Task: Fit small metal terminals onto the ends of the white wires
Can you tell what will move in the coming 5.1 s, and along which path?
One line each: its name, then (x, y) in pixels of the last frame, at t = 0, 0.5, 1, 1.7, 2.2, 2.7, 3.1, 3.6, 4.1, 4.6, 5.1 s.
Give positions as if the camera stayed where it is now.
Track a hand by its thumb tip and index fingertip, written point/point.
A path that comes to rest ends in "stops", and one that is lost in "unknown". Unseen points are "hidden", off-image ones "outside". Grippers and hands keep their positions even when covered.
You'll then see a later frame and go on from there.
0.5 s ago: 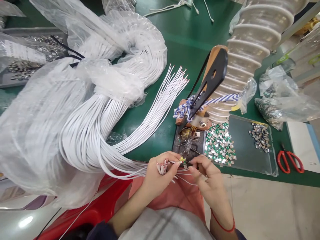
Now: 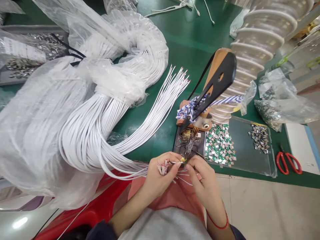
left hand: (179, 162)/(180, 167) (178, 160)/(181, 166) (178, 159)/(181, 166) (177, 160)/(180, 166) (177, 161)/(179, 166) (179, 161)/(176, 175) (181, 165)/(182, 173) (182, 162)/(184, 170) (181, 158)/(179, 165) (184, 166)/(183, 174) (186, 165)/(183, 172)
right hand: (187, 164)/(186, 175) (198, 161)/(193, 165) (190, 160)/(190, 166) (193, 160)/(192, 165) (187, 163)/(185, 164) (187, 167)/(183, 162) (185, 167)/(182, 162) (185, 167)/(183, 163) (192, 160)/(192, 164) (184, 168)/(186, 174) (182, 168)/(186, 173)

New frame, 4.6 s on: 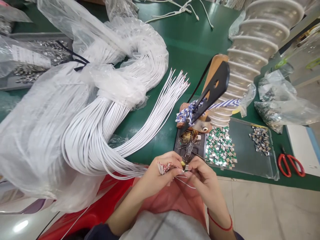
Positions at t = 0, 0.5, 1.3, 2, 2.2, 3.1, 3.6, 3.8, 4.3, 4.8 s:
bunch of white wires: (153, 171) (152, 170) (152, 169) (151, 169) (150, 169) (151, 169) (151, 171) (151, 171) (147, 174) (148, 183)
metal terminal with green board: (186, 168) (185, 168) (185, 166) (183, 160) (183, 159) (183, 160) (184, 161) (185, 160) (179, 165) (181, 186)
left hand: (185, 169)/(184, 176) (186, 168)/(183, 174) (185, 165)/(181, 172) (182, 159)/(178, 166) (182, 158)/(177, 165) (182, 160)/(178, 165) (183, 160)/(179, 166) (183, 159)/(179, 165) (177, 163)/(175, 170) (183, 187)/(181, 192)
right hand: (184, 170)/(187, 176) (182, 170)/(186, 176) (183, 168)/(187, 175) (190, 164)/(190, 168) (188, 163)/(189, 168) (191, 163)/(191, 168) (189, 164)/(188, 167) (189, 164)/(188, 168) (194, 168)/(194, 172) (183, 183)/(181, 186)

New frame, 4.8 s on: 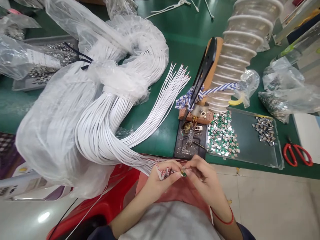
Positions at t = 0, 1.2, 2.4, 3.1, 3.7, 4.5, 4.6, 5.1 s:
bunch of white wires: (153, 169) (159, 172) (158, 159) (157, 159) (156, 158) (155, 159) (155, 159) (157, 157)
metal terminal with green board: hidden hidden (217, 143) (190, 158) (187, 155) (186, 156) (186, 156) (187, 153)
left hand: (185, 173)/(183, 178) (190, 179)/(188, 180) (185, 154)/(185, 161) (185, 156)/(185, 162) (181, 153)/(182, 159) (181, 153)/(181, 159) (180, 151)/(182, 158) (181, 149)/(183, 155)
right hand: (185, 169)/(183, 172) (188, 172)/(185, 178) (218, 142)/(218, 146) (191, 158)/(190, 159) (190, 159)/(186, 155) (188, 159)/(186, 153) (191, 157)/(189, 153) (196, 152)/(192, 155)

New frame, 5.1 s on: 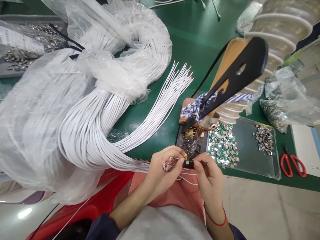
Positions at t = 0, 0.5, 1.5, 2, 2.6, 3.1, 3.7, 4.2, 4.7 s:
bunch of white wires: (155, 166) (154, 166) (154, 167) (153, 168) (152, 168) (153, 168) (153, 172) (155, 177) (153, 185)
metal terminal with green board: (187, 163) (188, 162) (188, 162) (187, 162) (186, 162) (186, 162) (184, 166) (184, 170) (186, 180)
left hand: (181, 157)/(183, 165) (181, 158)/(183, 165) (182, 158)/(184, 165) (182, 157)/(184, 165) (181, 158)/(183, 166) (181, 158)/(183, 166) (179, 164)/(181, 171) (184, 175)/(181, 181) (183, 184)/(178, 189)
right hand: (197, 161)/(193, 165) (193, 159)/(195, 165) (192, 160)/(192, 165) (191, 160)/(191, 165) (187, 163)/(185, 168) (188, 163)/(185, 171) (187, 166)/(183, 170) (185, 170)/(182, 166) (183, 185)/(181, 174)

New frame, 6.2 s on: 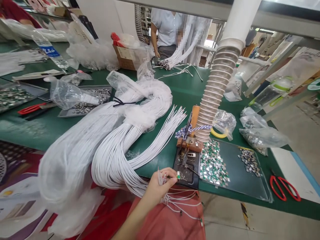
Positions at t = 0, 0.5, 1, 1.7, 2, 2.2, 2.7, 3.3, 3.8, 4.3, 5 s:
bunch of white wires: (151, 186) (154, 185) (156, 184) (157, 181) (156, 181) (156, 182) (156, 182) (154, 184) (154, 195) (151, 193) (148, 190)
metal terminal with green board: (178, 175) (180, 172) (181, 174) (182, 172) (182, 172) (182, 172) (182, 172) (180, 176) (181, 197) hidden hidden
left hand: (179, 176)/(176, 184) (181, 173)/(177, 181) (179, 176)/(179, 183) (179, 172)/(179, 179) (180, 172)/(180, 179) (179, 172)/(180, 179) (180, 172)/(180, 179) (178, 177)/(178, 184) (181, 199)/(182, 206) (168, 180)/(169, 196) (158, 175)/(164, 188)

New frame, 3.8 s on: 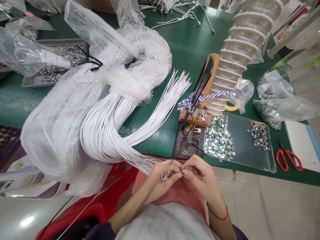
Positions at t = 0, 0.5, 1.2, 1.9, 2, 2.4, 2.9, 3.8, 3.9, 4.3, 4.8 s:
bunch of white wires: (154, 170) (151, 170) (147, 166) (148, 167) (148, 167) (148, 168) (149, 167) (134, 189) (142, 188) (154, 173) (157, 171)
single white wire: hidden hidden hidden (165, 178) (166, 177) (167, 177) (167, 176) (178, 183) (177, 184) (180, 185) (179, 178)
left hand: (182, 173)/(184, 179) (169, 157)/(171, 171) (157, 153)/(164, 165) (163, 157)/(172, 159) (164, 157)/(174, 159) (163, 155)/(172, 157) (164, 155)/(173, 155) (113, 186)/(113, 205) (142, 177)/(148, 184) (181, 175)/(185, 183) (184, 182)/(178, 191)
right hand: (183, 169)/(181, 171) (173, 187)/(172, 190) (162, 180)/(164, 178) (168, 179)/(166, 181) (168, 177)/(166, 180) (167, 177)/(166, 181) (167, 177)/(164, 180) (188, 171)/(185, 173) (187, 173)/(185, 175) (185, 176)/(180, 179) (179, 177)/(178, 178)

